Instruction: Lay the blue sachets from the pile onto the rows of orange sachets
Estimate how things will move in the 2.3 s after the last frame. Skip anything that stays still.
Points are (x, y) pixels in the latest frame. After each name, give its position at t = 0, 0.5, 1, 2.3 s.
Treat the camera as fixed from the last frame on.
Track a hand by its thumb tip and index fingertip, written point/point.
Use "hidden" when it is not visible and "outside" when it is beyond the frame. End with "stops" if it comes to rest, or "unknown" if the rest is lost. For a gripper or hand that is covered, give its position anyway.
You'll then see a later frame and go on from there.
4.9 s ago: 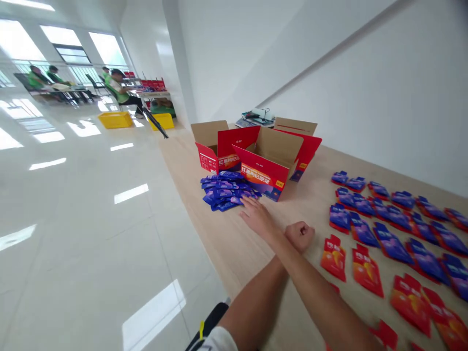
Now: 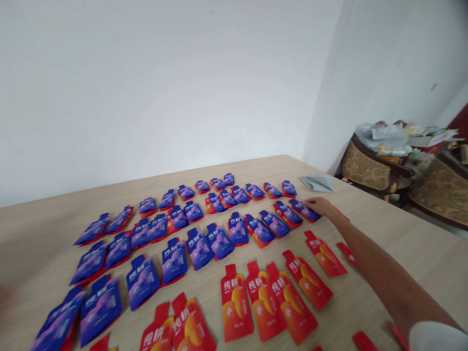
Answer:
right hand: (304, 203)/(303, 205) (305, 195)/(307, 193) outside unknown

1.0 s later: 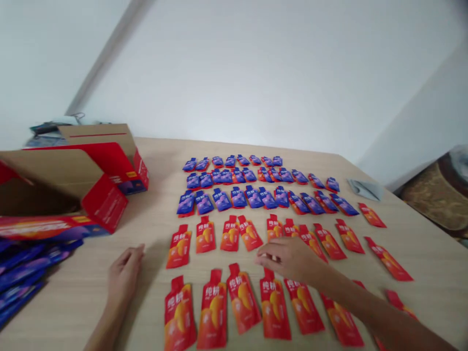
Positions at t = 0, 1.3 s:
left hand: (144, 242)/(143, 259) (139, 251)/(139, 265)
right hand: (259, 260)/(258, 260) outside

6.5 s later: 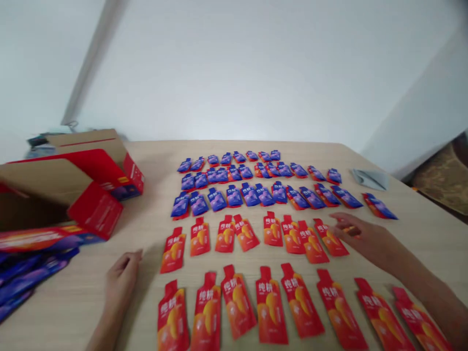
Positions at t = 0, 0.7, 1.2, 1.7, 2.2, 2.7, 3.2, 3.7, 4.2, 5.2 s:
blue sachet: hidden hidden hidden hidden (15, 293) (52, 284) (133, 264) (119, 251) (161, 238) (176, 251)
right hand: (333, 229)/(330, 218) outside (12, 332)/outside (35, 303)/(28, 285) (28, 303)/(18, 301) (69, 272)/(57, 273) (137, 254)/(136, 255) (112, 261)/(127, 243) (159, 234)/(168, 239) (175, 250)/(184, 238)

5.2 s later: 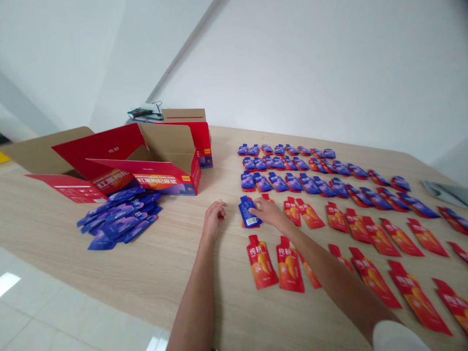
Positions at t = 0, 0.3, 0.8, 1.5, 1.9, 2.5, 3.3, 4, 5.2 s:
left hand: (220, 200)/(226, 206) (221, 200)/(226, 206) (221, 200)/(227, 206) (222, 201)/(228, 206) (222, 201)/(228, 206) (225, 202)/(229, 208) (244, 226)/(246, 219) (244, 224)/(240, 226) (242, 224)/(240, 224)
right hand: (251, 210)/(254, 204) (251, 210)/(252, 203) (253, 211)/(245, 204) (252, 212)/(254, 204) (252, 220)/(257, 208) (254, 231)/(250, 215) (254, 218)/(246, 213) (252, 218)/(244, 213) (249, 221)/(240, 217)

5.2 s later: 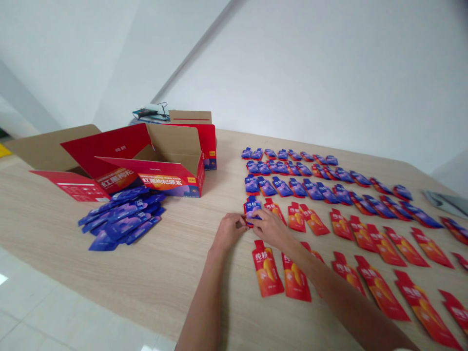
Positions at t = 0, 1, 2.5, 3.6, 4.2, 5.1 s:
blue sachet: hidden hidden (213, 218) hidden (280, 209) (271, 207)
left hand: (247, 228)/(245, 228) (236, 213)/(235, 219) unknown
right hand: (255, 226)/(246, 221) (183, 246)/(176, 234) (215, 210)/(215, 207) unknown

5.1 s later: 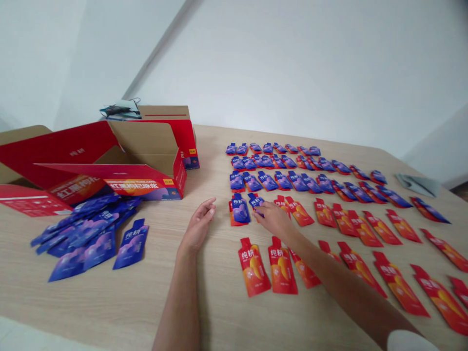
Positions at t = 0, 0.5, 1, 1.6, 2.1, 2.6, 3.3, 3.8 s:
blue sachet: (132, 245) (132, 245) (132, 245) (132, 245) (132, 245) (142, 245) (167, 242) (178, 215)
left hand: (214, 210)/(214, 199) (215, 210)/(216, 200) (216, 211)/(216, 200) (217, 211)/(217, 200) (220, 211)/(220, 205) (213, 209)/(214, 215) (220, 210)/(221, 215) unknown
right hand: (256, 212)/(256, 211) (260, 211)/(262, 198) (259, 213)/(263, 199) (255, 212)/(263, 201) (257, 219)/(255, 209) (110, 291)/(112, 254) (149, 255)/(164, 230) (178, 225)/(180, 209)

